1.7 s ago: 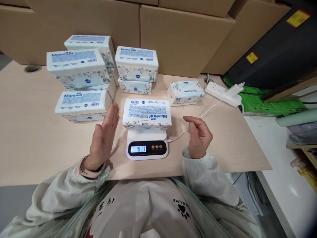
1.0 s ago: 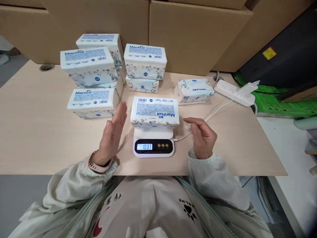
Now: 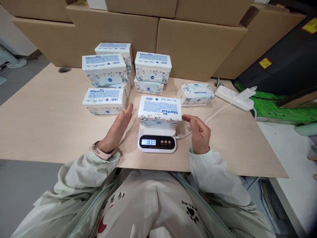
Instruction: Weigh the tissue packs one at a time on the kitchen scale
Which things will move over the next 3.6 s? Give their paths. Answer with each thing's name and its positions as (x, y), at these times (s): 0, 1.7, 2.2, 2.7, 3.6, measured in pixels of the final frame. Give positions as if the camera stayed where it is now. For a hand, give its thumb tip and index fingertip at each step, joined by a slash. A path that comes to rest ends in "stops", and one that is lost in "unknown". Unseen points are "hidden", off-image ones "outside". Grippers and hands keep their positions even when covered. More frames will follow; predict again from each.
Manhua floral tissue pack: (105, 100) (119, 92) (161, 109) stops
left hand: (121, 109)/(138, 103) (81, 98)/(112, 91) (131, 106)/(137, 97) (121, 105)/(135, 98) (120, 103)/(137, 99)

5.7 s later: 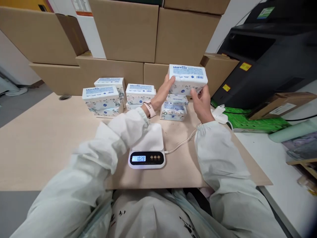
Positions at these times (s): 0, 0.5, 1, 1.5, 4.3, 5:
Manhua floral tissue pack: (187, 79) (171, 90) stops
Manhua floral tissue pack: (140, 95) (140, 95) (143, 96) (179, 98) stops
Manhua floral tissue pack: (135, 106) (135, 106) (135, 106) (135, 106) (143, 106) (150, 128)
right hand: (190, 88)/(195, 81) (192, 87)/(192, 83) (156, 101)/(150, 96) (182, 137)/(177, 128) (154, 111)/(150, 104) (182, 134)/(175, 129)

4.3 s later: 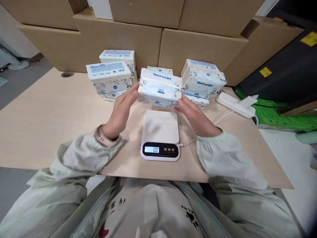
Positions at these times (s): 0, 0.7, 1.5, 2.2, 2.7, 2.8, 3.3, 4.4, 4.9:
Manhua floral tissue pack: (160, 90) (164, 117) (164, 117) (164, 117) (164, 117) (164, 117) (164, 117) (156, 93) (158, 90)
left hand: (141, 88)/(146, 80) (121, 114)/(132, 109) (122, 113)/(133, 111) stops
right hand: (176, 98)/(169, 88) (206, 128)/(196, 121) (209, 127)/(199, 122) (200, 128)/(195, 124) (202, 127)/(195, 124) (201, 127)/(195, 124) (196, 128)/(192, 124) (163, 89)/(169, 81) unknown

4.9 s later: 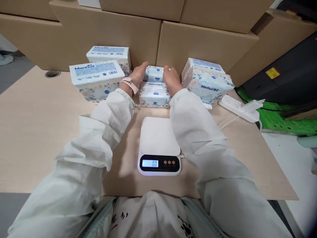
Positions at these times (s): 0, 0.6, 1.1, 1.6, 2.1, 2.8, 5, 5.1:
Manhua floral tissue pack: (155, 74) (176, 116) (165, 129) (165, 129) (165, 129) (165, 129) (162, 64) (161, 67)
left hand: (148, 57)/(151, 68) (135, 123)/(143, 107) (116, 126)/(124, 115) (119, 126)/(129, 119) (120, 127)/(130, 121) (122, 127)/(131, 122) unknown

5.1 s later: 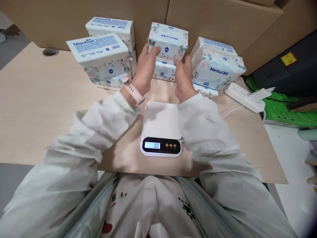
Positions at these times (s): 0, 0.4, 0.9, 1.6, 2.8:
Manhua floral tissue pack: (99, 57) (126, 78) (164, 106) (165, 111) (165, 111)

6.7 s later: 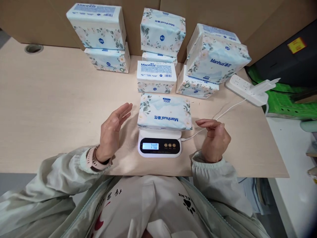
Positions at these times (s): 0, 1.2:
left hand: (119, 116)/(127, 105) (121, 115)/(127, 115)
right hand: (221, 123)/(200, 128) (228, 123)/(203, 133)

